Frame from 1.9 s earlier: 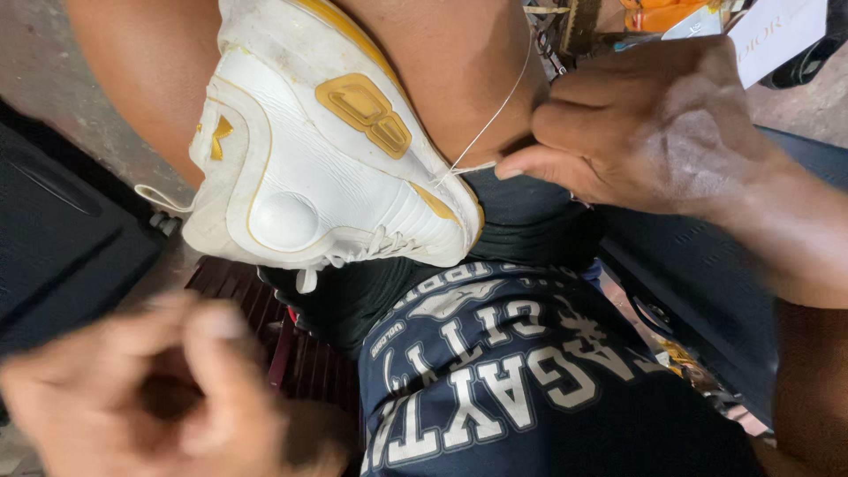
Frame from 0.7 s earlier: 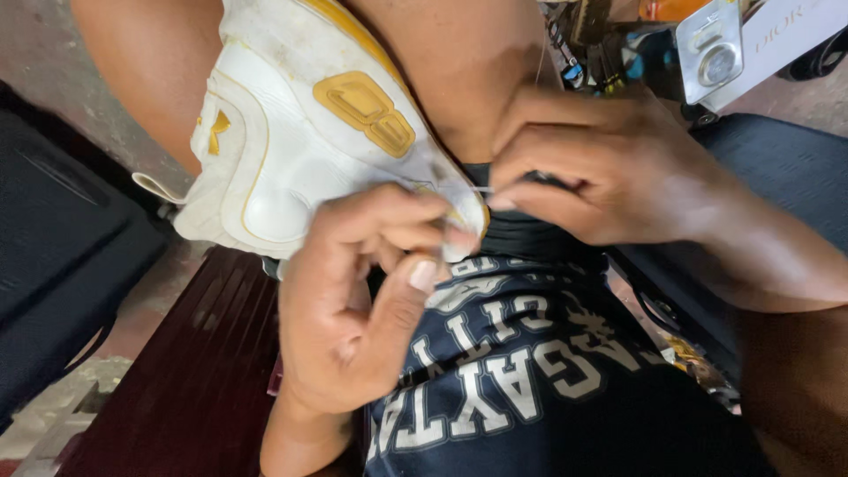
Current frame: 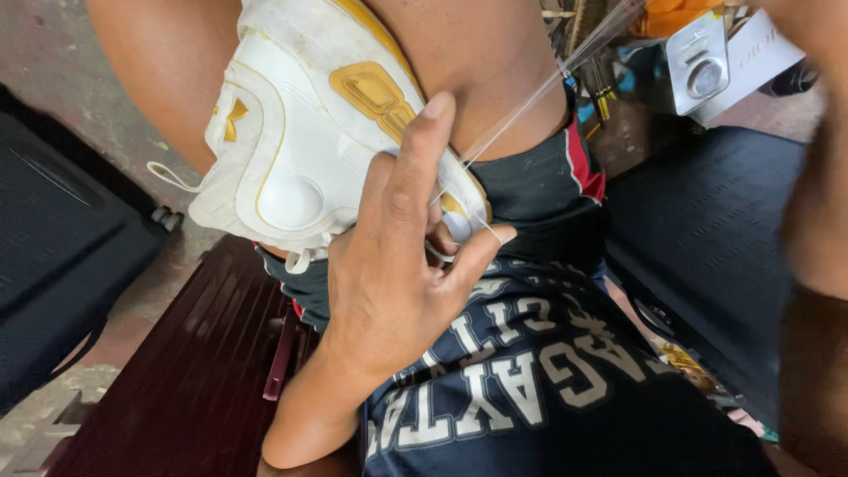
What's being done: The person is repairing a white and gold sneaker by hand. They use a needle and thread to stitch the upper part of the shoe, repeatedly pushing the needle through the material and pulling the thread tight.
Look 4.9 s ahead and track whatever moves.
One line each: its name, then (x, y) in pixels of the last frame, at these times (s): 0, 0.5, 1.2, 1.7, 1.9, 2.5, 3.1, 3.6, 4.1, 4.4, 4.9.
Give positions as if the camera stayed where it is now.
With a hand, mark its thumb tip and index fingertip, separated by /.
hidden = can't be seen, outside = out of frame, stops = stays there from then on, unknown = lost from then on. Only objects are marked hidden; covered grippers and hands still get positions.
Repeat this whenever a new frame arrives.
white and gold sneaker: (326, 135) (329, 138) (368, 140) (396, 125) (389, 126) (420, 122) (405, 122) (376, 129) (357, 136) stops
wooden-handled stitching awl: (545, 202) (513, 202) (521, 168) (522, 151) (516, 151) (539, 145) (524, 157) (512, 166) (535, 170) (516, 166) (554, 146)
white thread: (510, 119) (486, 142) (486, 151) (487, 135) (473, 136) (486, 132) (488, 135) (478, 167) (485, 143) (470, 172) (482, 164)
left hand: (510, 238)/(423, 104) (513, 239)/(438, 111) (314, 238)/(277, 256) (260, 214)/(245, 222) (218, 228)/(188, 229) (262, 230)/(245, 226) (277, 232)/(231, 276) (275, 243)/(256, 259) (317, 202)/(290, 172) (303, 220)/(272, 202) (285, 227)/(264, 254)
right hand: (550, 150)/(543, 122) (529, 176)/(507, 134) (458, 220)/(465, 107) (457, 192)/(469, 86) (447, 193)/(470, 96) (460, 178)/(491, 75) (458, 180)/(481, 88) (453, 203)/(456, 84) (476, 224)/(478, 103) (475, 206)/(476, 147) (519, 164)/(530, 146)

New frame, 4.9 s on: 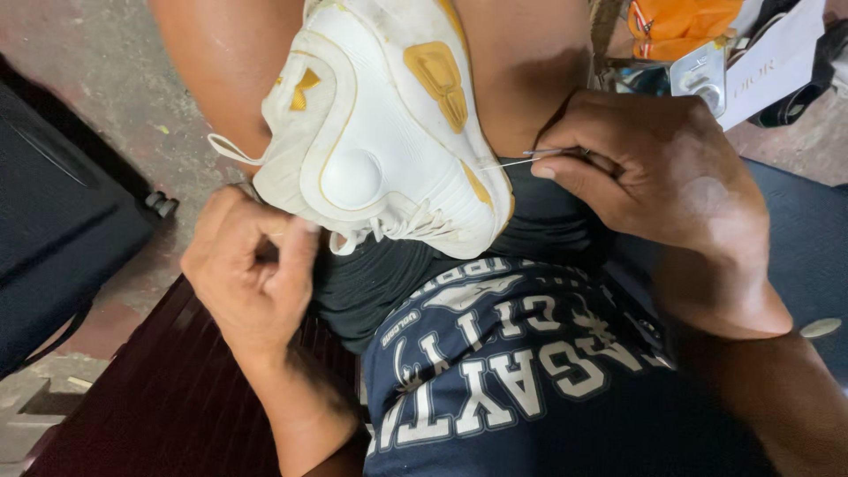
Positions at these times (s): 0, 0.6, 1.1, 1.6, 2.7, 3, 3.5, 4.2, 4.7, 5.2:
white and gold sneaker: (384, 126) (383, 126) (392, 138) (403, 126) (398, 132) (400, 130) (412, 129) (388, 128) (454, 116) (463, 108)
wooden-handled stitching awl: (578, 152) (567, 128) (510, 167) (687, 96) (484, 170) (483, 169) (488, 166) (535, 151) (569, 141) (566, 132)
white thread: (511, 163) (518, 149) (547, 85) (558, 124) (555, 121) (555, 121) (555, 121) (555, 121) (270, 187) (317, 240)
left hand: (304, 211)/(281, 237) (320, 203)/(291, 195) (338, 215)/(317, 213) (308, 253)/(276, 187) (413, 197)/(384, 140) (414, 197)/(387, 140) (423, 200)/(402, 148) (419, 207)/(405, 164) (142, 215)/(99, 194) (252, 261)/(270, 262)
right hand: (542, 167)/(554, 151) (562, 127)/(546, 147) (460, 160)/(478, 164) (730, 72)/(673, 65) (521, 180)/(506, 161) (517, 185)/(503, 161) (522, 191)/(505, 158) (490, 180)/(483, 155) (531, 151)/(529, 132) (534, 140)/(528, 120)

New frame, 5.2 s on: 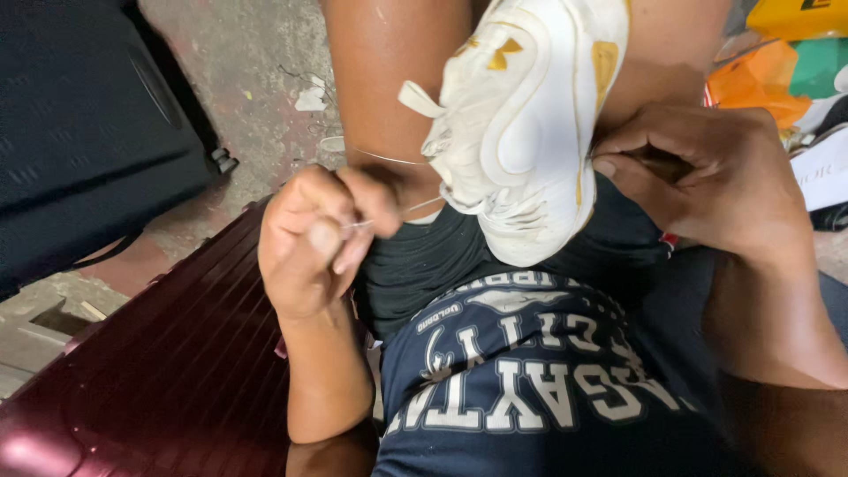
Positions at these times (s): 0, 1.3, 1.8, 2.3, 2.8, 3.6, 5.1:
white and gold sneaker: (543, 119) (501, 127) (493, 123) (503, 119) (508, 112) (513, 110) (484, 103)
wooden-handled stitching awl: (636, 156) hidden hidden (571, 164) (594, 169) (628, 183) (645, 167)
white thread: (404, 209) (650, 122) (654, 108) (575, 149) (601, 135) stops
left hand: (344, 217)/(357, 222) (475, 186)/(475, 130) (464, 188)/(464, 138) (457, 183)/(458, 170) (402, 163)/(363, 121) (591, 147)/(534, 36) (591, 180)/(574, 160)
right hand: (603, 160)/(601, 140) (573, 178)/(575, 163) (565, 183)/(610, 171) (564, 186)/(637, 167) (624, 193)/(619, 155) (660, 220)/(647, 186) (669, 198)/(689, 171)

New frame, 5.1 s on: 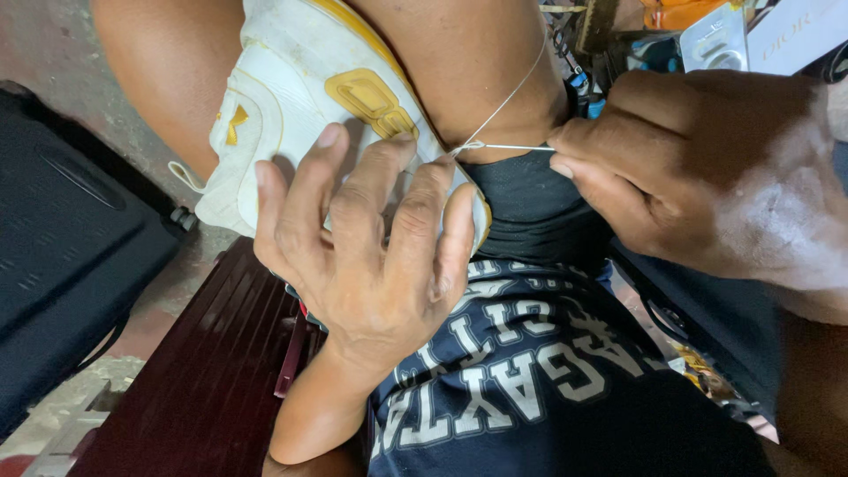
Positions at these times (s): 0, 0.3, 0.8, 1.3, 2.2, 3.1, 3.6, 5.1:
white and gold sneaker: (323, 138) (324, 141) (330, 135) (338, 139) (331, 144) (325, 154) (328, 147) (346, 153)
wooden-handled stitching awl: (530, 148) (528, 170) (528, 151) (585, 128) (508, 153) (542, 163) (538, 198) (539, 184)
white thread: (493, 117) (494, 118) (496, 119) (499, 128) (480, 160) (410, 179) (481, 227) (485, 155)
left hand: (463, 186)/(437, 170) (460, 173)/(444, 154) (433, 168)/(422, 153) (451, 170)/(430, 168) (446, 173)/(438, 157) (424, 221)/(414, 205) (504, 232)/(433, 116) (278, 245)/(236, 211)
right hand: (564, 175)/(575, 143) (555, 189)/(569, 157) (548, 170)/(537, 133) (532, 182)/(522, 132) (488, 168)/(485, 156) (519, 184)/(527, 165) (494, 237)/(495, 212) (500, 247)/(503, 138)

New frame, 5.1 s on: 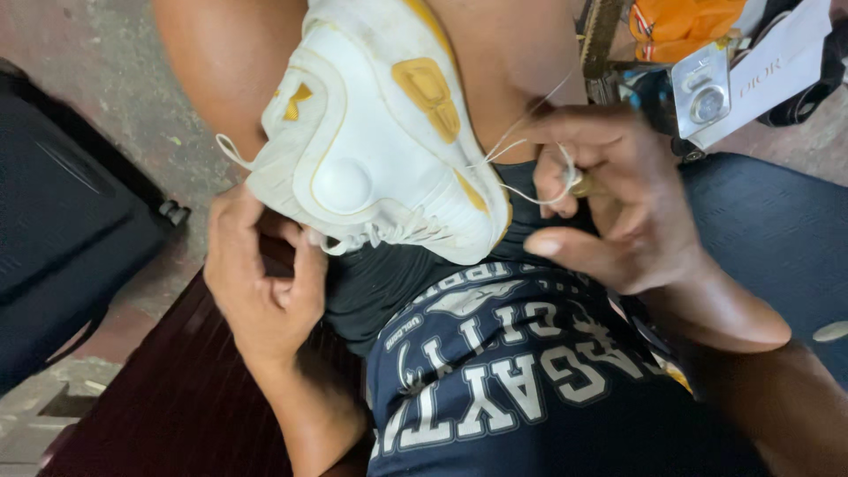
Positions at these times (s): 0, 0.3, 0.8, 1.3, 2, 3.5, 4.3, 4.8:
white and gold sneaker: (379, 138) (403, 127) (430, 122) (408, 120) (382, 129) (382, 133) (396, 130) (377, 127)
wooden-handled stitching awl: (574, 178) (536, 182) (542, 164) (525, 169) (571, 177) (595, 116) (541, 114) (510, 137)
white thread: (523, 146) (531, 158) (533, 140) (234, 199) (514, 137) (572, 52) (578, 46) (526, 96)
left hand: (303, 223)/(267, 184) (327, 225)/(287, 241) (315, 197)/(285, 204) (132, 212)/(138, 264) (340, 190)/(323, 162) (335, 204)/(317, 177) (270, 198)/(258, 190) (364, 232)/(339, 181)
right hand: (527, 238)/(544, 129) (457, 222)/(494, 130) (468, 206)/(514, 116) (456, 204)/(495, 122) (517, 239)/(529, 103) (567, 131)/(558, 142) (507, 125)/(515, 128) (625, 118)/(628, 97)

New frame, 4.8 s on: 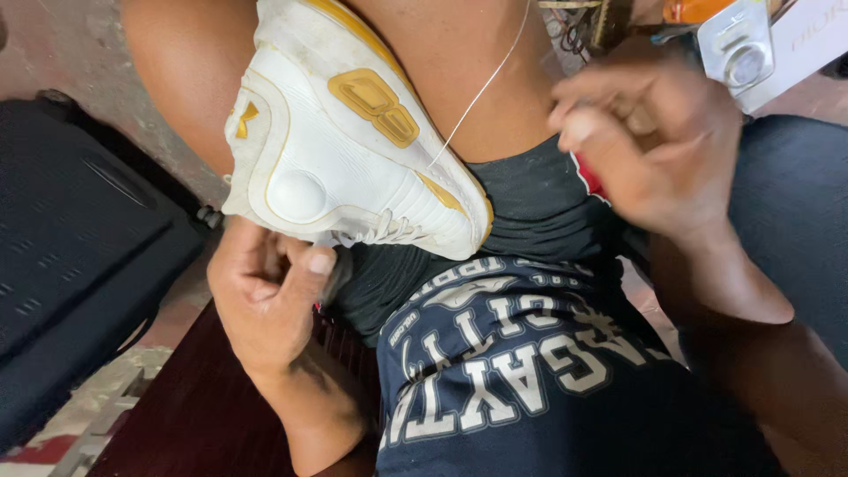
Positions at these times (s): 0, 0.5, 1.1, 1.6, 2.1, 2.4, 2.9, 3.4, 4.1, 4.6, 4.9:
white and gold sneaker: (334, 146) (341, 147) (341, 148) (349, 147) (366, 147) (422, 118) (390, 131) (352, 154) stops
wooden-handled stitching awl: (458, 147) (444, 165) (438, 164) (431, 162) (451, 164) (517, 132) (494, 138) (437, 167) (437, 163) (437, 160) (441, 156)
white thread: (484, 90) (484, 90) (484, 90) (484, 90) (484, 90) (349, 202) (335, 218) (517, 63) (507, 80) stops
left hand: (327, 249)/(305, 201) (384, 200)/(368, 163) (385, 201)/(368, 164) (397, 201)/(378, 161) (295, 238)/(288, 218) (328, 230)/(299, 204) (275, 225)/(309, 220) (363, 208)/(347, 181) (376, 211)/(345, 163) (353, 206)/(353, 182) (346, 208)/(343, 187)
right hand: (575, 116)/(577, 94) (487, 176)/(465, 155) (479, 182)/(456, 157) (509, 198)/(454, 154) (461, 169)/(474, 155) (487, 143)/(489, 125) (467, 152)/(466, 133) (454, 187)/(455, 161) (452, 162)/(454, 145) (437, 187)/(485, 145) (439, 174)/(490, 137)

